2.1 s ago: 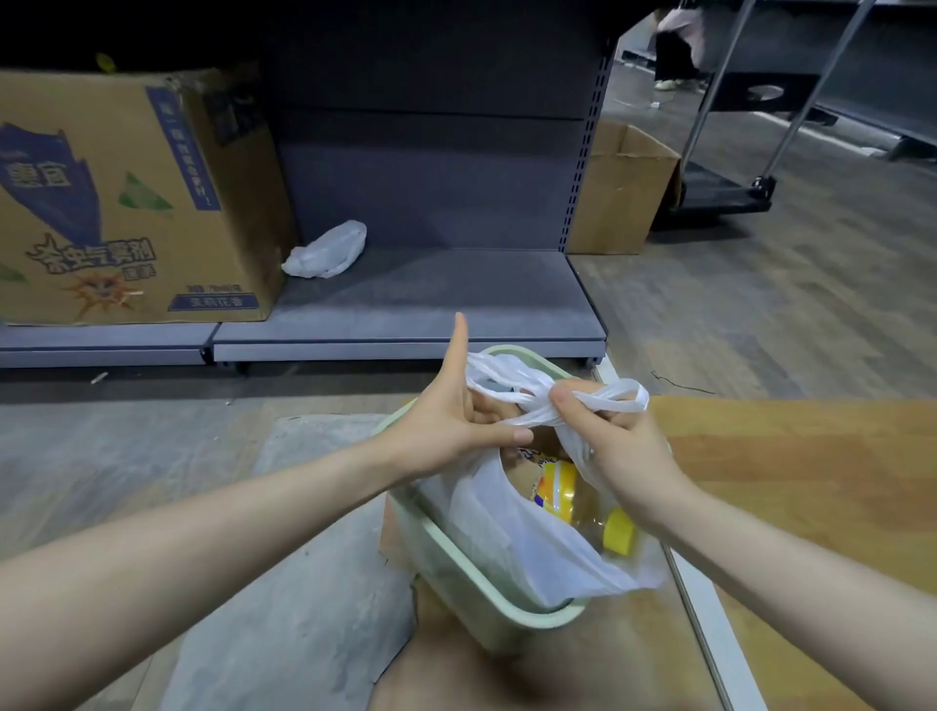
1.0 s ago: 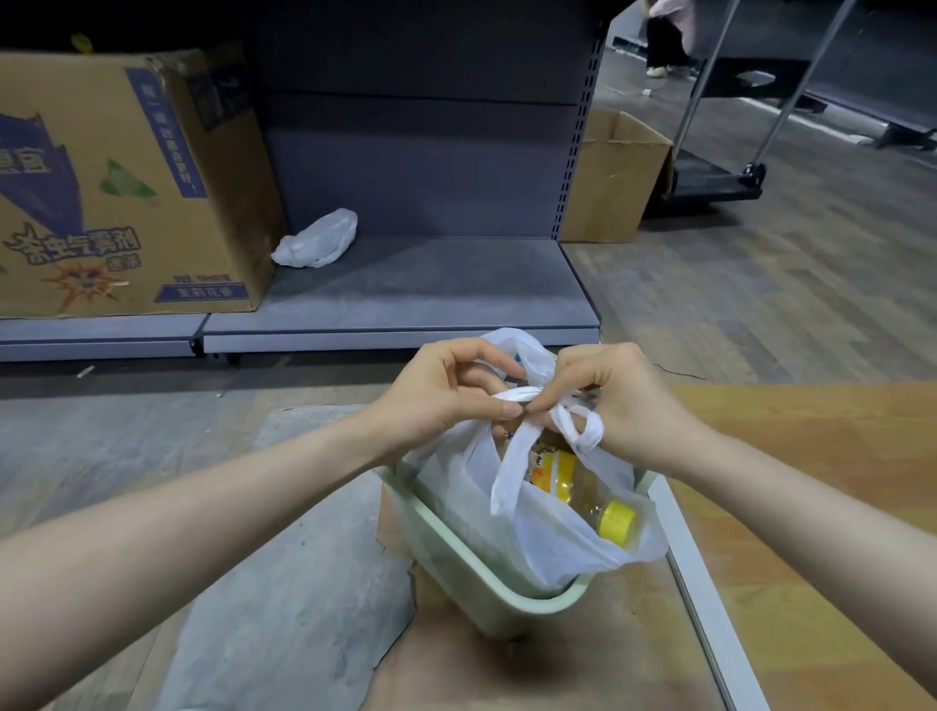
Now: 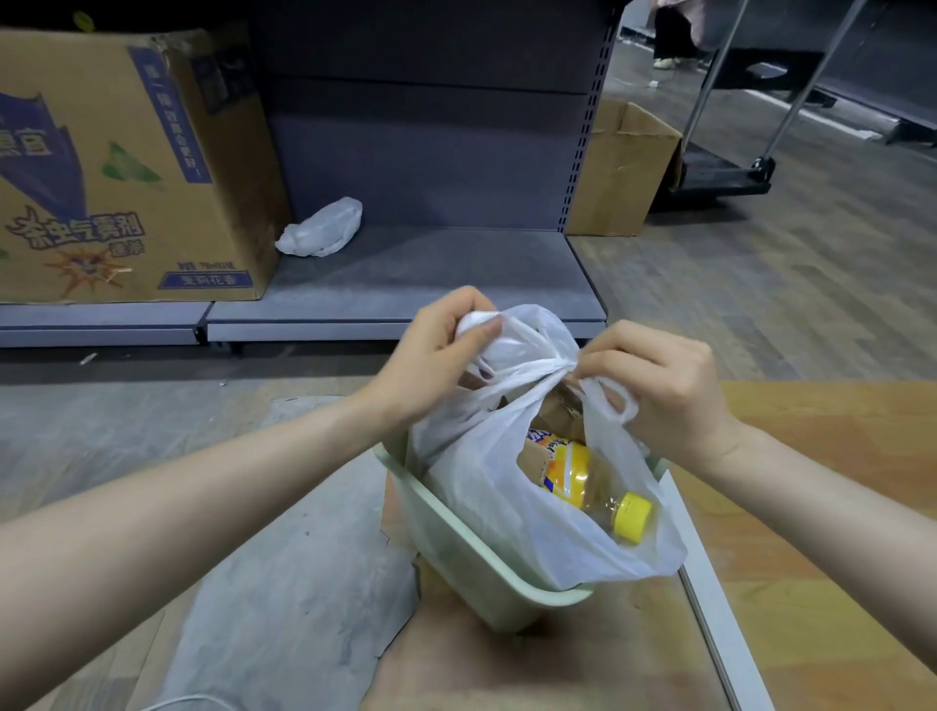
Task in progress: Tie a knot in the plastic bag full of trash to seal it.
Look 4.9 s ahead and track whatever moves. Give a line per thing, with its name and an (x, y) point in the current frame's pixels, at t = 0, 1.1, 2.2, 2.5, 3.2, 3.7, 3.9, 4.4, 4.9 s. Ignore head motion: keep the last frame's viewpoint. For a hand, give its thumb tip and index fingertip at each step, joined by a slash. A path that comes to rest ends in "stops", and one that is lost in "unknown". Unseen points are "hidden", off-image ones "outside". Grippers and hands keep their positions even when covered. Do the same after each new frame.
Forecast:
white plastic bag full of trash: (534, 462) (545, 473) (565, 485) (578, 488) (583, 480) (580, 495) (582, 504) (579, 507) (588, 518)
light green trash bin: (495, 545) (517, 526) (538, 531) (551, 537) (555, 528) (554, 535) (564, 534) (562, 538) (572, 541)
left hand: (499, 321)/(495, 339) (446, 378)/(398, 401) (437, 403)/(385, 407) (446, 381)/(402, 397) (498, 353)/(474, 367) (491, 369)/(473, 378) (566, 425)/(532, 413) (567, 446)/(547, 419) (589, 451)/(534, 449)
right hand: (580, 361)/(575, 368) (658, 409)/(668, 444) (672, 425)/(731, 446) (708, 394)/(757, 423) (647, 387)/(731, 382) (655, 426)/(724, 409) (615, 428)/(641, 432) (601, 435)/(660, 452) (619, 432)/(653, 486)

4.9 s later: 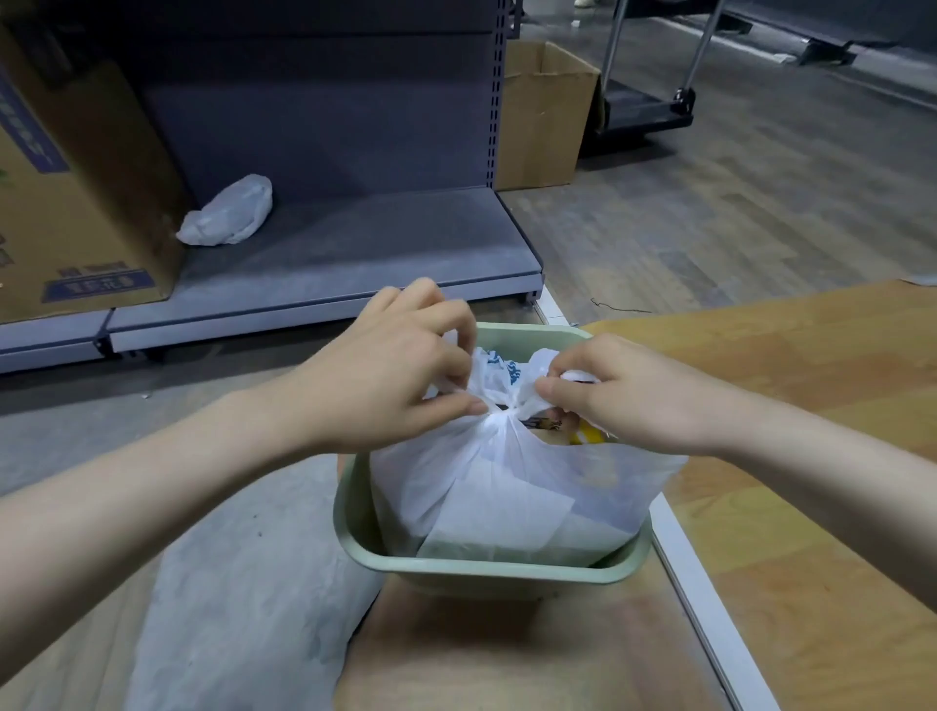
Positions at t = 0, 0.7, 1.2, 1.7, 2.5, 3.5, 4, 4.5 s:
white plastic bag full of trash: (505, 469) (501, 470) (484, 467) (479, 462) (473, 470) stops
light green trash bin: (490, 495) (489, 493) (488, 497) (472, 491) (467, 488) (468, 494) stops
left hand: (495, 402)/(443, 409) (491, 386)/(464, 392) (475, 366)/(491, 389) (478, 319)/(452, 369) (482, 355)/(488, 353) (506, 384)/(486, 351) (484, 387)/(467, 353) (480, 369)/(459, 352)
right hand: (531, 377)/(568, 426) (486, 384)/(549, 419) (508, 401)/(539, 411) (506, 361)/(494, 395) (496, 359)/(479, 394) (503, 349)/(505, 371) (481, 372)/(461, 391) (486, 396)/(457, 390)

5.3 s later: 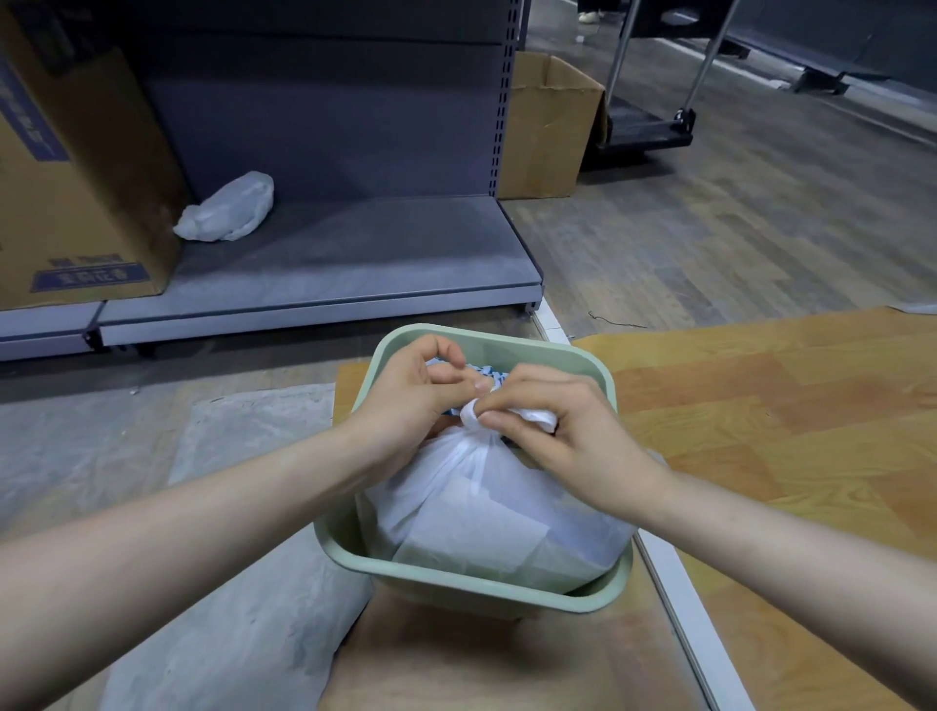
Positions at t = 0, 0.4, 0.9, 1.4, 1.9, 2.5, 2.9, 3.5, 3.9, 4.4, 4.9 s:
white plastic bag full of trash: (483, 491) (484, 493) (479, 496) (478, 495) (485, 488) (495, 484) (499, 484) (490, 486) (490, 488) (473, 399) (459, 360)
light green trash bin: (476, 510) (479, 513) (476, 511) (479, 514) (475, 506) (477, 506) (479, 502) (480, 504) (487, 510) (481, 458) (465, 427)
left hand: (488, 385)/(464, 368) (484, 386)/(457, 365) (486, 389)/(463, 377) (489, 405)/(517, 392) (493, 386)/(489, 402) (452, 412)/(444, 427) (459, 408)/(435, 429) (440, 428)/(423, 412) (390, 564)/(373, 559) (416, 488)/(400, 486) (428, 445)/(406, 431)
right hand: (483, 406)/(466, 412) (463, 427)/(453, 418) (484, 410)/(512, 424) (500, 399)/(527, 419) (510, 414)/(519, 416) (616, 430)/(637, 450) (633, 437)/(656, 458) (515, 423)/(507, 348) (478, 449)/(504, 450) (484, 340)/(491, 354) (479, 327)/(470, 337)

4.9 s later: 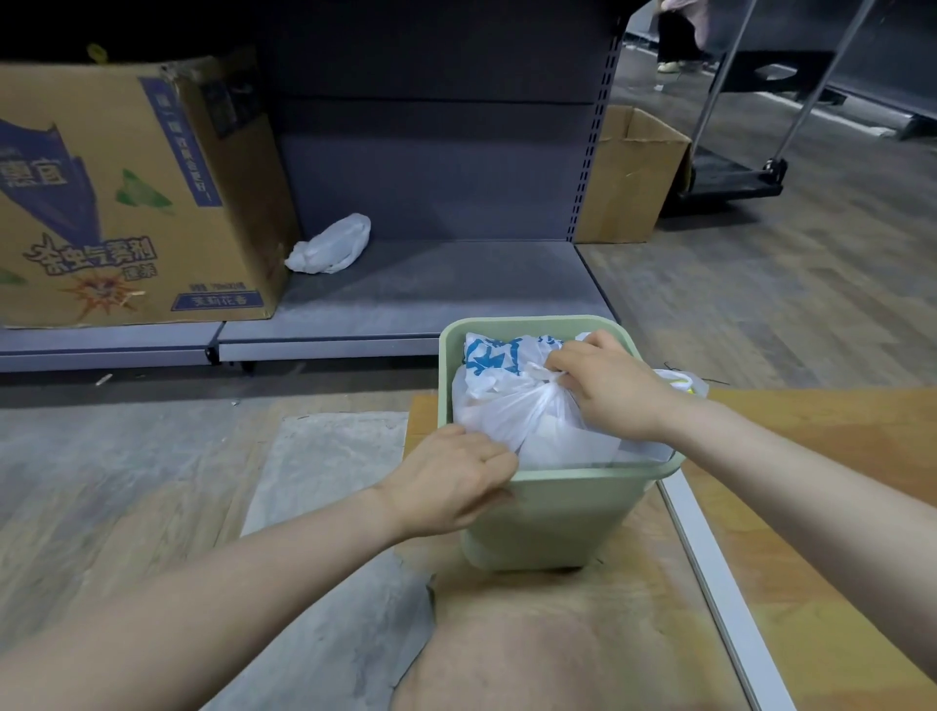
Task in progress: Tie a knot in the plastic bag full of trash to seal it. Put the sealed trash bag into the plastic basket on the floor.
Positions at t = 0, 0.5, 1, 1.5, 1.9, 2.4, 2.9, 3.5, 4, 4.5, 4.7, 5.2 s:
white plastic bag full of trash: (549, 410) (575, 379) (585, 314) (627, 59) hidden hidden hidden hidden hidden hidden hidden hidden
left hand: (514, 491)/(494, 475) (537, 500)/(492, 369) (488, 386)/(430, 294) outside/(376, 72) unknown
right hand: (570, 379)/(563, 389) (597, 302)/(580, 305) (614, 221)/(604, 233) outside unknown

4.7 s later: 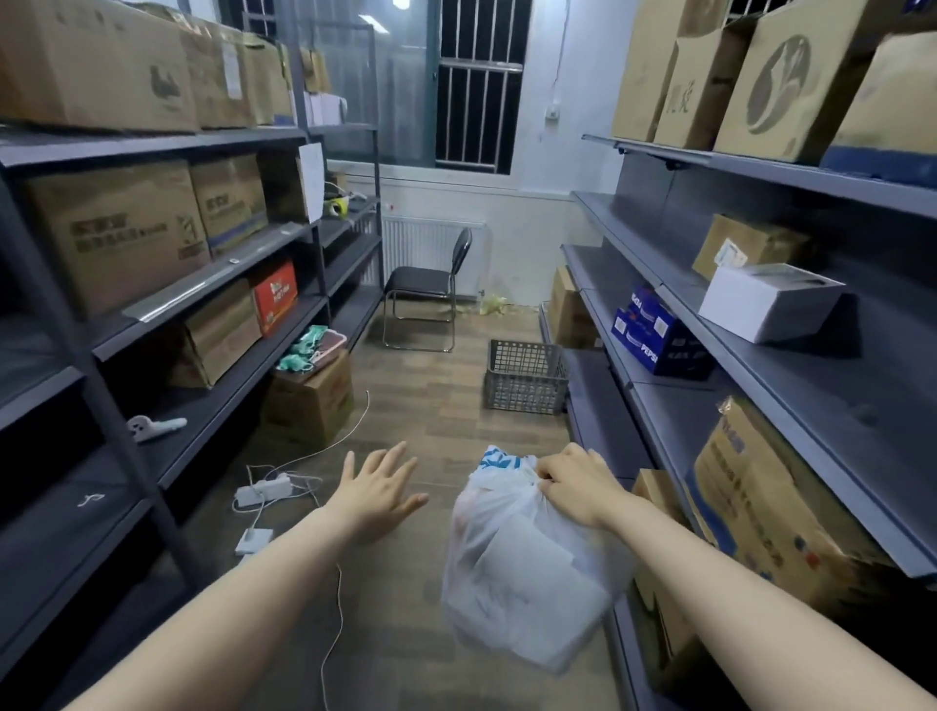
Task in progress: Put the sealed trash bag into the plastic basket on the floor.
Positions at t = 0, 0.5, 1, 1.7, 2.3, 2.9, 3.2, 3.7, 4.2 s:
white plastic bag full of trash: (530, 560) (516, 432) (521, 357) (515, 301) (519, 270) (529, 257) (540, 249) (535, 278) (535, 324)
left hand: (438, 491)/(416, 454) (449, 390)/(439, 370) (464, 335)/(456, 321) (473, 279)/(469, 274) (478, 256)/(473, 257) (505, 251)/(501, 254) (510, 247)/(506, 250) (516, 264)/(514, 268) (519, 313)/(517, 316)
right hand: (549, 481)/(555, 495) (537, 383)/(541, 392) (539, 330)/(539, 330) (536, 282)/(534, 286) (534, 258)/(531, 258) (546, 255)/(543, 250) (552, 248)/(550, 245) (552, 281)/(548, 277) (548, 330)/(546, 326)

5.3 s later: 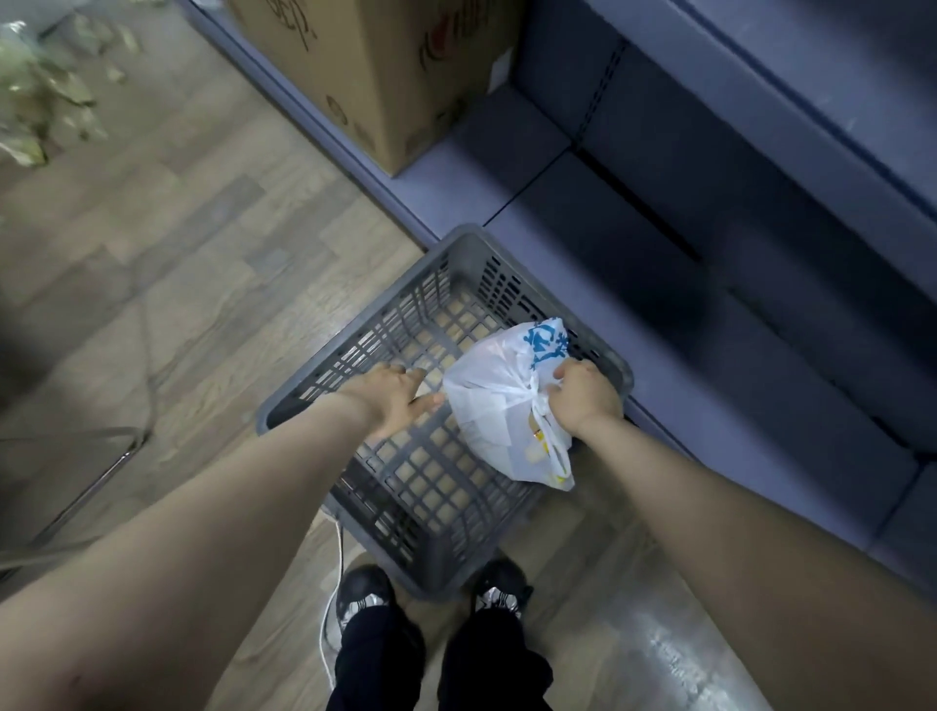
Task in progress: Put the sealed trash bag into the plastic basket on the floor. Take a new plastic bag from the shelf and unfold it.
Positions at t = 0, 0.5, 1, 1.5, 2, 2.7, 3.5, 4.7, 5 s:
white plastic bag full of trash: (509, 400) (536, 399) (536, 399) (536, 399) hidden hidden hidden hidden hidden
left hand: (444, 394)/(421, 368) (547, 428)/(505, 392) outside/(823, 509) unknown
right hand: (554, 381)/(561, 373) (650, 396)/(646, 401) outside unknown

